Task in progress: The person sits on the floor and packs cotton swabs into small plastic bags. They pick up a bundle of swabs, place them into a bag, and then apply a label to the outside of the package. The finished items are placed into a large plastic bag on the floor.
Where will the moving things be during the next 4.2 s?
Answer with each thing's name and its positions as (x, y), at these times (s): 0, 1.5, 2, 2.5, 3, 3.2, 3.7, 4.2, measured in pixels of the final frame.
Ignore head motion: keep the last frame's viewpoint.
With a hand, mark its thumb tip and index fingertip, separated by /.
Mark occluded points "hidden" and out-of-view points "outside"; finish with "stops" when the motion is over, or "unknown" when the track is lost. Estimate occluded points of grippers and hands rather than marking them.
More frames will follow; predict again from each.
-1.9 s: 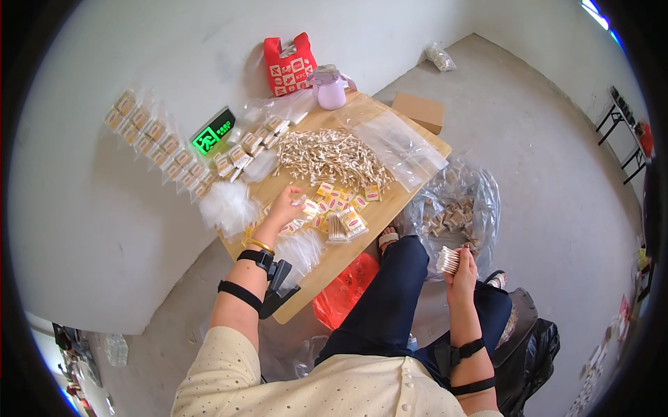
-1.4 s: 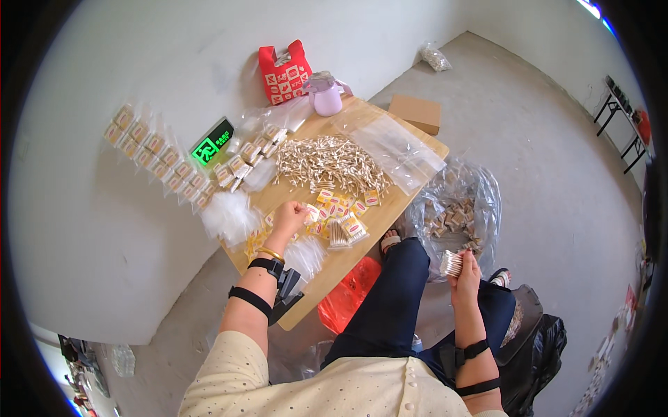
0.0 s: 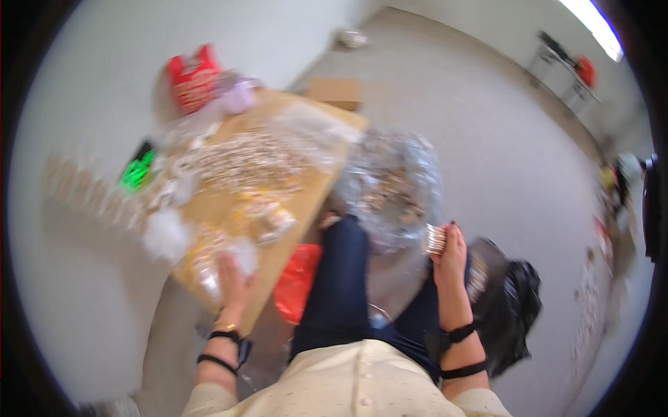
bundle of cotton swabs: (281, 219) (317, 236) (350, 224) (361, 221) (357, 231) (352, 238) (344, 245) (365, 212)
small clear plastic bag: (281, 220) (320, 236) (352, 228) (359, 227) (356, 237) (352, 242) (350, 244) (365, 212)
yellow paper label: hidden (319, 239) (349, 221) hidden hidden hidden (342, 247) (370, 214)
left hand: (254, 275)/(232, 254) (322, 247)/(297, 219) (341, 247)/(318, 223) (365, 257)/(356, 251) (352, 260)/(350, 256) (348, 262)/(344, 259) (316, 223)/(346, 232) (354, 194)/(352, 207)
right hand: (458, 225)/(446, 232) (351, 240)/(343, 230) (370, 250)/(374, 249) (368, 262)/(374, 258) (366, 269)/(372, 266) (365, 270)/(368, 267) (387, 239)/(386, 238) (394, 192)/(389, 201)

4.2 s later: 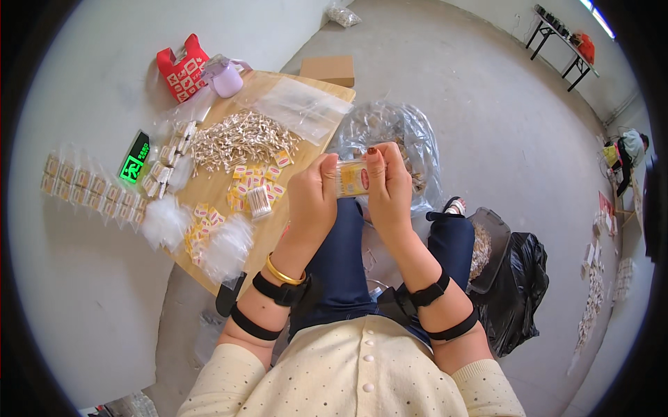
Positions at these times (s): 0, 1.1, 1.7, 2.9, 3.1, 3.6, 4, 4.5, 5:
bundle of cotton swabs: (353, 178) (383, 181) (393, 182) (341, 224) (339, 224) (337, 221) (430, 202) (519, 226) hidden
bundle of cotton swabs: (259, 201) (259, 201) (259, 201) (259, 201) (259, 201) (259, 201) (259, 201) (254, 198) (256, 187)
small clear plastic bag: (259, 203) (259, 203) (259, 203) (259, 203) (259, 203) (259, 203) (259, 203) (254, 198) (256, 187)
yellow paper label: (355, 178) (387, 181) (400, 182) (342, 222) (338, 222) (334, 215) (224, 198) hidden hidden
left hand: (332, 156)/(335, 171) (324, 161)/(326, 189) (198, 221)/(206, 231) (340, 219)/(334, 209) (337, 220)/(331, 210) (321, 206)/(316, 204) (225, 193)/(221, 193) (260, 209)/(239, 197) (256, 201)/(249, 193)
right hand: (373, 150)/(370, 161) (411, 154)/(393, 168) (418, 160)/(402, 171) (352, 193)/(355, 204) (350, 193)/(351, 205) (350, 189)/(348, 202) (446, 185)/(436, 194) (534, 224)/(524, 225) (488, 228)/(481, 231)

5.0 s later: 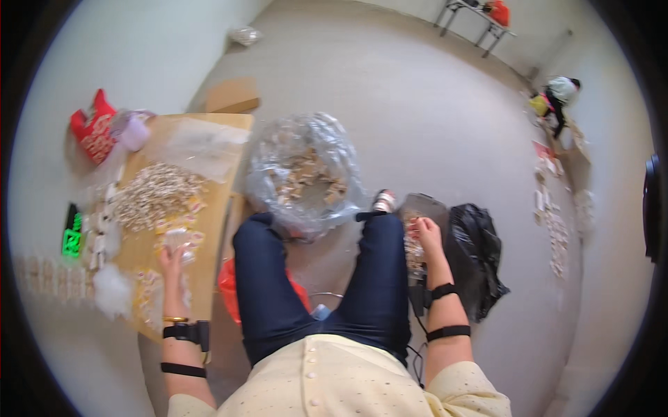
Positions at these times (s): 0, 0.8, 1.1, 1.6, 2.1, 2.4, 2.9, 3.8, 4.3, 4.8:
bundle of cotton swabs: (176, 239) (256, 235) (252, 235) (244, 241) (234, 255) (247, 243) (244, 252) (254, 226) (242, 233) (255, 229)
small clear plastic bag: (176, 239) (256, 238) (251, 241) (246, 248) (238, 261) (250, 245) (243, 252) (249, 228) (239, 234) (248, 231)
yellow paper label: hidden hidden hidden hidden (242, 245) (253, 233) (251, 246) (266, 219) (256, 227) (266, 222)
left hand: (182, 250)/(175, 244) (241, 244)/(230, 238) (266, 252)/(256, 249) (251, 250)/(249, 254) (219, 229)/(242, 229) (236, 239)/(233, 223) (223, 232)/(239, 240) (238, 200)/(233, 221) (233, 202)/(232, 222) (226, 206)/(233, 225)
right hand: (418, 217)/(411, 221) (277, 242)/(281, 241) (271, 260)/(276, 253) (271, 254)/(276, 250) (278, 257)/(272, 252) (283, 226)/(280, 214) (269, 227)/(269, 235) (287, 189)/(274, 209) (272, 203)/(266, 216) (290, 191)/(281, 210)

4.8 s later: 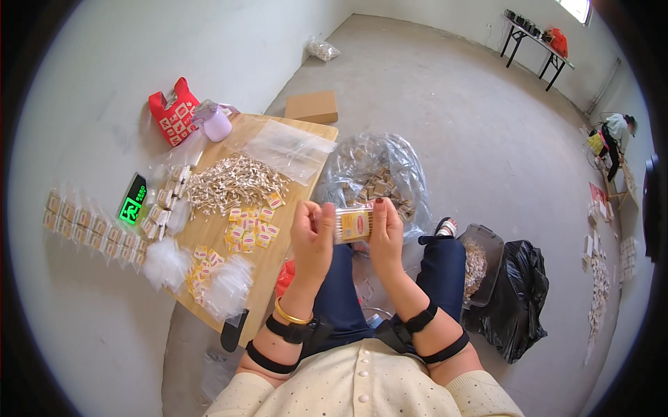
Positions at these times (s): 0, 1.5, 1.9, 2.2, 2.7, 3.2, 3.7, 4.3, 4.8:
bundle of cotton swabs: (354, 224) (343, 226) (329, 229) (326, 233) (311, 250) (361, 238) (497, 240) hidden hidden
small clear plastic bag: (349, 224) (307, 233) (200, 292) hidden hidden hidden hidden hidden hidden
yellow paper label: (355, 223) (343, 225) (332, 228) (329, 232) (310, 248) (260, 228) hidden hidden hidden
left hand: (322, 203)/(324, 221) (266, 221)/(270, 237) (207, 284)/(202, 287) (246, 286)/(221, 273) (302, 253)/(292, 241) (269, 228)/(269, 227) (274, 241)/(259, 225) (261, 238)/(240, 214) (270, 241)/(248, 222)
right hand: (380, 200)/(368, 216) (360, 205)/(351, 218) (343, 207)/(336, 217) (339, 209)/(332, 220) (320, 223)/(321, 232) (376, 216)/(369, 226) (512, 232)/(504, 235) (475, 243)/(470, 246) (285, 232)/(281, 209)

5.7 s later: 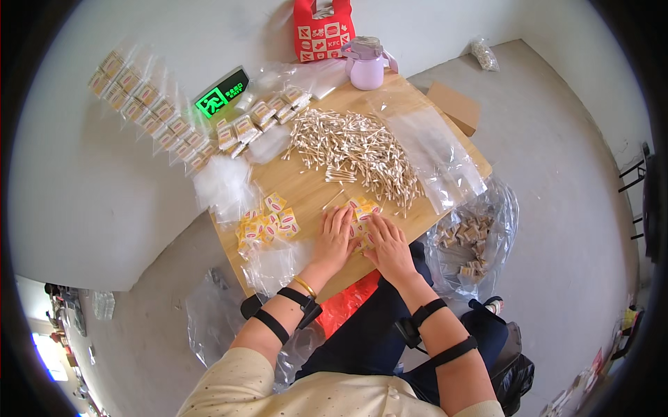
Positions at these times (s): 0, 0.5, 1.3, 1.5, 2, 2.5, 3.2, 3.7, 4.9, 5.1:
pile of yellow paper labels: (361, 221) (356, 222) (350, 229) (354, 230) (352, 227) (363, 233) (348, 231) (350, 252) (352, 272) (351, 278)
left hand: (359, 238)/(349, 208) (359, 236)/(347, 206) (344, 205)/(331, 180) (349, 217)/(330, 186) (370, 250)/(345, 221) (364, 248)/(345, 213) (365, 279)/(376, 279) (346, 265)/(375, 266) (355, 266)/(366, 266) (354, 270)/(364, 269)
right hand: (366, 254)/(370, 220) (359, 249)/(365, 213) (358, 249)/(358, 216) (362, 244)/(365, 212) (366, 242)/(368, 215) (377, 255)/(385, 223) (350, 237)/(350, 209) (356, 264)/(348, 241) (370, 265)/(360, 254) (369, 273)/(359, 260)

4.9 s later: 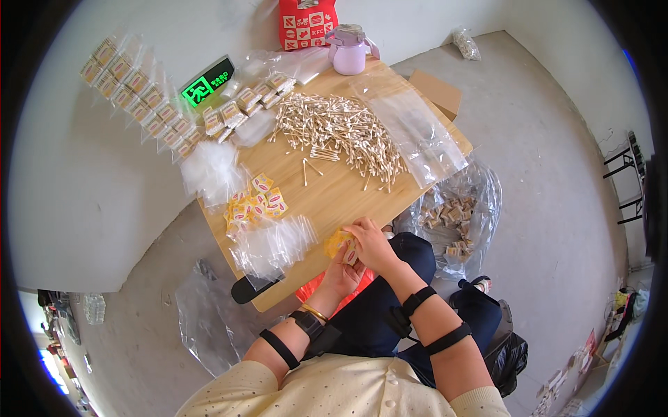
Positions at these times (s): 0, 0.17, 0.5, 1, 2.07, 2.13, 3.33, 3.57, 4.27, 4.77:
pile of yellow paper labels: (341, 246) (340, 252) (334, 255) (302, 232) (282, 203) (282, 203) hidden hidden hidden hidden
large clear plastic bag of swab bundles: (453, 219) (453, 219) (453, 219) (453, 219) (453, 219) (453, 219) (445, 211) (449, 207) (463, 213) (467, 207)
left hand: (343, 242)/(354, 242) (343, 246)/(352, 245) (346, 253)/(352, 250) (309, 231)/(315, 225) (402, 231)/(407, 232) (434, 221)/(439, 224) (463, 278)/(460, 270) (468, 273)/(465, 265) (464, 284)/(468, 273) (466, 283)/(466, 272)
right hand: (358, 240)/(348, 230) (357, 248)/(347, 236) (355, 251)/(345, 242) (350, 233)/(346, 221) (464, 243)/(458, 240) (473, 249)/(466, 247) (460, 191)/(460, 188) (472, 181)/(469, 183) (484, 243)/(488, 250) (509, 200)/(506, 203)

